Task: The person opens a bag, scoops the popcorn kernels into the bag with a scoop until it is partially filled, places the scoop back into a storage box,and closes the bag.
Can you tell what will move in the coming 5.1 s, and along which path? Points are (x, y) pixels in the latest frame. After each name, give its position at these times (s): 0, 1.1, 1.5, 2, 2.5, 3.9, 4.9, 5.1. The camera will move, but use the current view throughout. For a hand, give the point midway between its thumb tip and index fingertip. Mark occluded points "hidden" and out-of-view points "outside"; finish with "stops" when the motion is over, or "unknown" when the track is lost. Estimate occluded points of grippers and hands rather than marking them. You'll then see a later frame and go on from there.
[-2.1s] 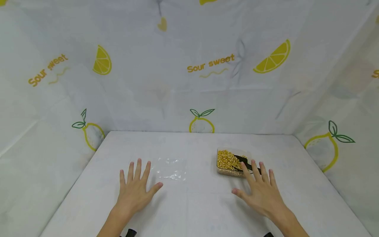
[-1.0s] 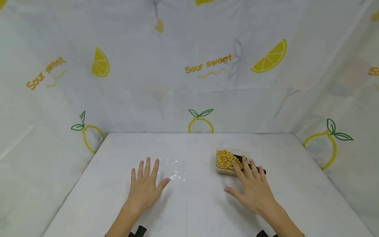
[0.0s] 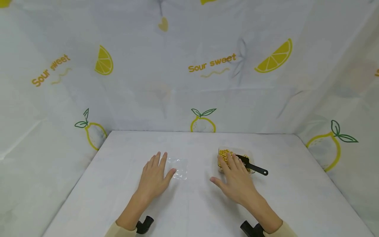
clear plastic zip bag: (175, 169) (175, 169) (175, 169) (180, 168) (182, 170) (185, 166) (197, 170) (199, 170)
left hand: (174, 162) (180, 159) (184, 163) (183, 169) (180, 167) (187, 167) (197, 167) (197, 166)
right hand: (220, 168) (198, 158) (197, 159) (196, 161) (194, 163) (196, 164) stops

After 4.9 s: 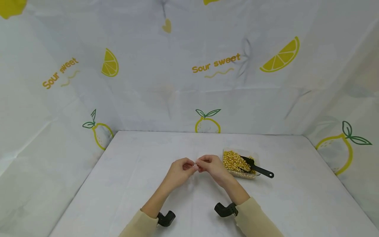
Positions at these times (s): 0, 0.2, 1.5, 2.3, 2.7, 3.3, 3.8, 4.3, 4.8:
clear plastic zip bag: (194, 172) (195, 173) (204, 168) (206, 166) (206, 167) (205, 166) (206, 164) (208, 166) (208, 166)
left hand: (201, 168) (201, 167) (207, 162) (208, 163) (208, 164) (205, 164) (201, 162) (208, 163) (217, 162)
right hand: (200, 163) (202, 164) (212, 162) (214, 162) (214, 163) (215, 164) (219, 164) stops

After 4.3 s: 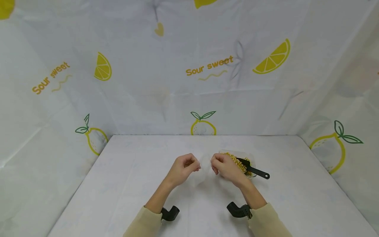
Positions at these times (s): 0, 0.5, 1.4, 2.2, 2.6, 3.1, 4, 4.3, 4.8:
left hand: (203, 166) (212, 165) (213, 167) (214, 168) (213, 169) (211, 168) stops
right hand: (217, 166) (215, 166) (216, 169) (218, 169) (219, 169) (227, 170) (249, 168) (254, 169) (255, 172)

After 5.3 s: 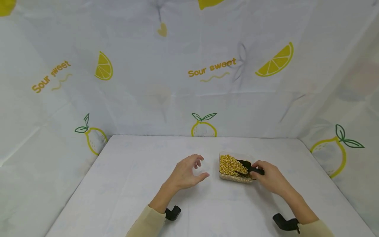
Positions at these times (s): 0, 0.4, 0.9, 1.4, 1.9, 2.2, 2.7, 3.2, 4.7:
black plastic scoop: (248, 168) (247, 167) (247, 167) (247, 167) (248, 167) (249, 166) (249, 165) (247, 163) (227, 166)
right hand: (256, 172) (255, 171) (254, 170) (254, 169) (257, 169) (259, 169) (260, 168) (258, 165) (238, 168)

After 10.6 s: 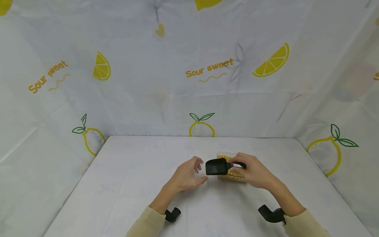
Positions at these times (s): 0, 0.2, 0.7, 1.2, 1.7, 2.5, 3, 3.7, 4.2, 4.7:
black plastic scoop: (223, 167) (226, 165) (233, 165) (242, 164) (251, 165) (247, 168) (244, 168) stops
right hand: (234, 169) (237, 168) (245, 167) (253, 166) (263, 166) (258, 170) (253, 170) (251, 170) stops

